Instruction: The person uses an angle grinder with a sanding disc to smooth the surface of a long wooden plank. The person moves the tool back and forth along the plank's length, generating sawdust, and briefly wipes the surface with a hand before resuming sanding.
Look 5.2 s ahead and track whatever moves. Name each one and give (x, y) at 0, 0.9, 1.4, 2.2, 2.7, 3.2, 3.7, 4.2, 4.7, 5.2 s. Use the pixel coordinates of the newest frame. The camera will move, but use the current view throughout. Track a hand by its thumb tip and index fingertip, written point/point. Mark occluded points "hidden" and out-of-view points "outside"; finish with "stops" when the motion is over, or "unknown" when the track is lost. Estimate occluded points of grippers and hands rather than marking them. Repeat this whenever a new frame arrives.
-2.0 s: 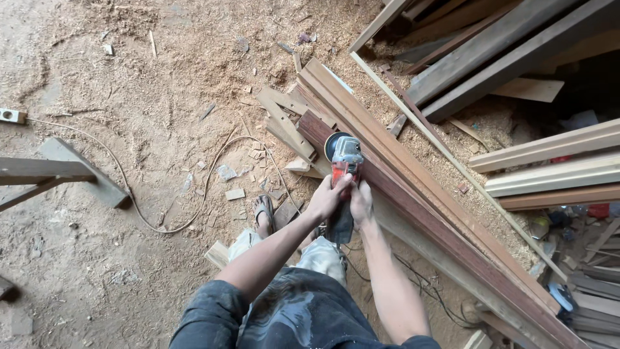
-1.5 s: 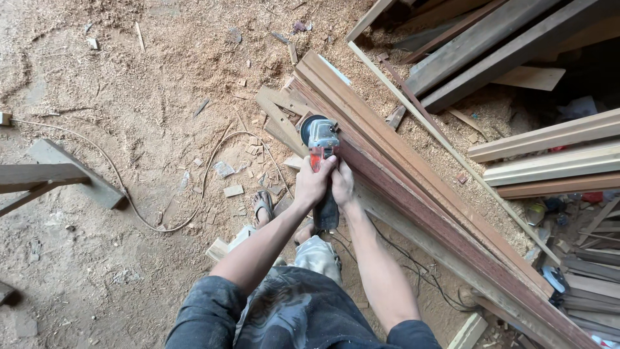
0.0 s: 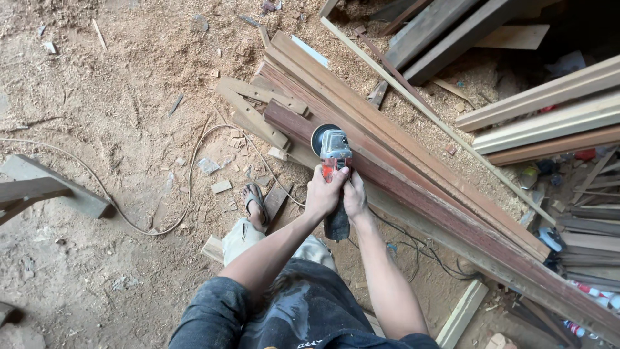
red and black angle grinder: (334, 176) (305, 161) (306, 163) (404, 224) (358, 208) (295, 156) (336, 185) (373, 210) (418, 237) (397, 220)
left hand: (347, 173)/(333, 179) (314, 159)/(304, 165) (311, 162)/(304, 165) (421, 229)/(398, 224) (372, 209)/(356, 210) (302, 152)/(296, 158) (348, 185)/(335, 188) (385, 211)/(366, 213) (436, 243)/(411, 239) (415, 224)/(392, 224)
right hand: (335, 178)/(334, 172) (312, 162)/(308, 152) (310, 160)/(309, 158) (412, 226)/(402, 223) (366, 208)/(359, 208) (299, 152)/(296, 150) (342, 184)/(336, 183) (379, 207)/(369, 208) (426, 239)/(415, 232) (402, 219)/(393, 216)

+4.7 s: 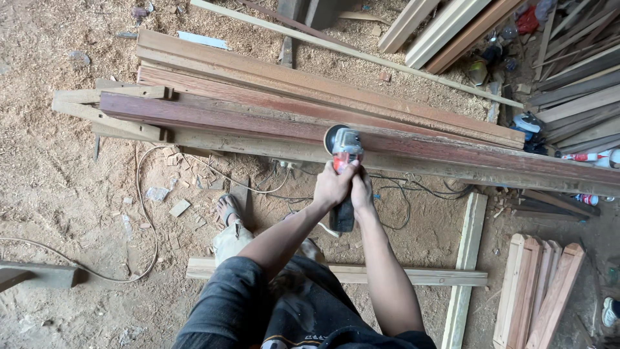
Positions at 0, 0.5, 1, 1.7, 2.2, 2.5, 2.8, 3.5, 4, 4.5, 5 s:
red and black angle grinder: (346, 171) (315, 163) (241, 151) (388, 168) (394, 159) (386, 157) (380, 155) (375, 161) (373, 159) (369, 156) (373, 150)
left hand: (357, 168)/(342, 176) (323, 158)/(313, 169) (242, 144)/(243, 155) (381, 160)/(382, 171) (391, 166)/(385, 157) (385, 192)/(362, 173) (383, 220)/(364, 206) (370, 226)/(358, 209) (365, 222)/(348, 198) (371, 234)/(356, 190) (380, 217)/(352, 180)
right hand: (353, 169)/(346, 167) (321, 160)/(316, 161) (240, 150)/(244, 152) (400, 166)/(390, 160) (414, 153)/(384, 149) (413, 153)/(373, 154) (412, 157)/(360, 165) (401, 162)/(359, 168) (399, 157)/(365, 158) (396, 146)/(358, 152) (392, 141)/(357, 142)

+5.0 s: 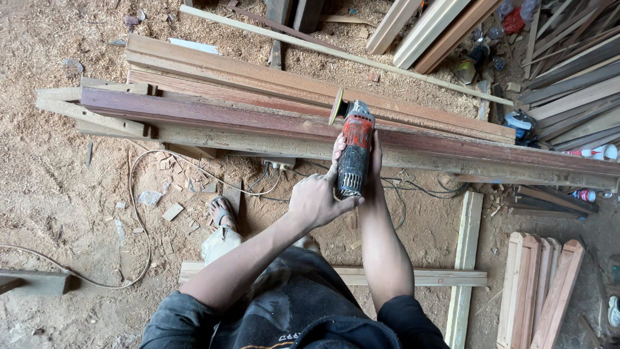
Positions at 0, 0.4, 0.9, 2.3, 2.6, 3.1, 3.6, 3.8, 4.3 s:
red and black angle grinder: (356, 142) (355, 143) (351, 146) (343, 150) (338, 152) (329, 157) stops
left hand: (361, 205)/(334, 171) (365, 210)/(334, 172) (357, 208)/(331, 188) (340, 212)/(323, 187) (335, 214)/(320, 190) stops
right hand: (376, 135)/(341, 137) (375, 137)/(343, 140) (376, 139)/(339, 147) (366, 145)/(337, 151) (365, 145)/(332, 155) (343, 156)/(320, 164) (360, 144)/(320, 156) stops

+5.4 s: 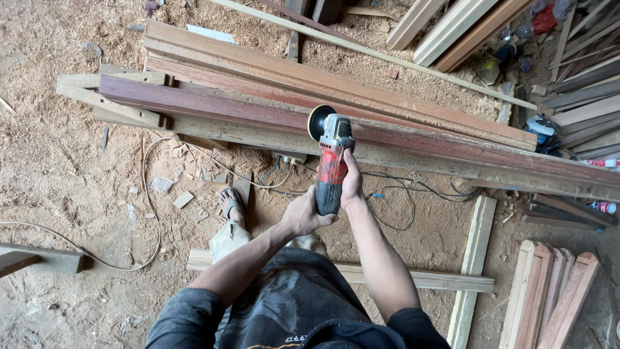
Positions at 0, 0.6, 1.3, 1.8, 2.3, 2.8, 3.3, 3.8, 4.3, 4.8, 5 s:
red and black angle grinder: (332, 160) (333, 159) (306, 161) (383, 173) (360, 171) (287, 152) (374, 165) (458, 178) (414, 171) (340, 154) (358, 157)
left hand: (333, 223)/(319, 201) (334, 224)/(320, 200) (317, 161)/(307, 167) (399, 173)/(378, 178) (374, 168)/(358, 174) (294, 146)/(288, 156) (389, 161)/(372, 171) (477, 177)/(450, 182) (432, 168)/(412, 177) (352, 148)/(341, 155) (367, 150)/(355, 158)
right hand: (341, 157)/(331, 153) (345, 154)/(327, 160) (307, 159)/(301, 156) (389, 170)/(383, 167) (367, 168)/(361, 166) (292, 147)/(288, 151) (381, 161)/(373, 167) (464, 174)/(453, 176) (420, 168)/(411, 171) (346, 151)/(341, 155) (363, 151)/(355, 152)

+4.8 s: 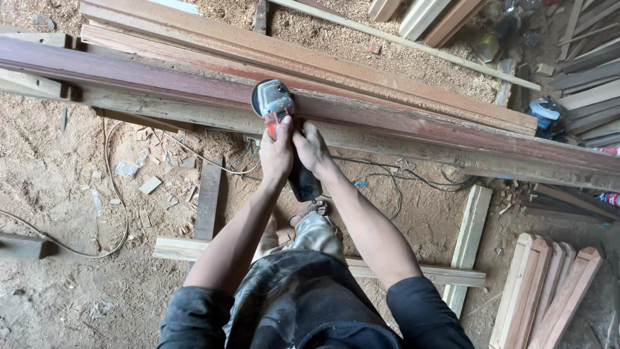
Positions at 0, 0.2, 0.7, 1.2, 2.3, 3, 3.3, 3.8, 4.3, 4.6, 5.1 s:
red and black angle grinder: (283, 132) (303, 136) (417, 159) (471, 170) (401, 154) (453, 166) (491, 173) (542, 187) (481, 175) (439, 166) (473, 166)
left hand: (290, 124)/(286, 134) (310, 127)/(305, 138) (433, 154)/(411, 164) (492, 166)/(464, 175) (418, 147)/(400, 158) (473, 161)/(451, 171) (517, 169)/(488, 179) (569, 186)/(532, 190) (505, 171)/(477, 178) (459, 160)/(437, 166) (496, 161)/(470, 170)
right hand: (288, 128)/(287, 134) (305, 129)/(302, 131) (424, 154)/(415, 162) (479, 165)/(467, 168) (406, 148)/(395, 151) (461, 162)/(448, 165) (497, 170)/(484, 174) (553, 183)/(534, 187) (489, 171)/(475, 171) (446, 161)/(432, 163) (482, 161)/(466, 162)

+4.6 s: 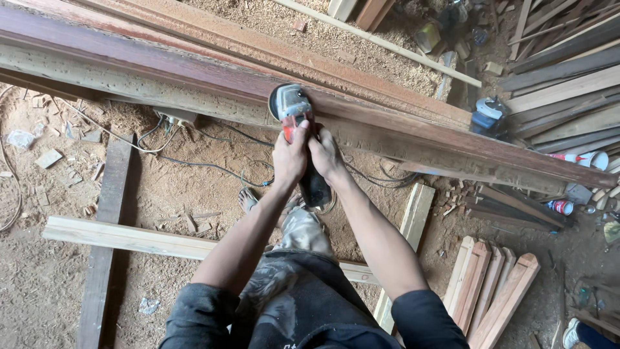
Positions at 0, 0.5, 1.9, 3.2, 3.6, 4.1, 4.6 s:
red and black angle grinder: (299, 137) (342, 141) (458, 175) (483, 181) (526, 193) (521, 190) (463, 172)
left hand: (307, 127)/(302, 139) (356, 133)/(343, 146) (481, 172)/(454, 179) (505, 177)/(478, 186) (553, 192)/(520, 198) (548, 190)/(513, 194) (483, 166)/(461, 172)
right hand: (304, 130)/(300, 135) (350, 135)/(342, 137) (464, 173)/(452, 173) (490, 176)/(475, 175) (534, 190)/(518, 188) (526, 192)/(512, 189) (470, 167)/(455, 165)

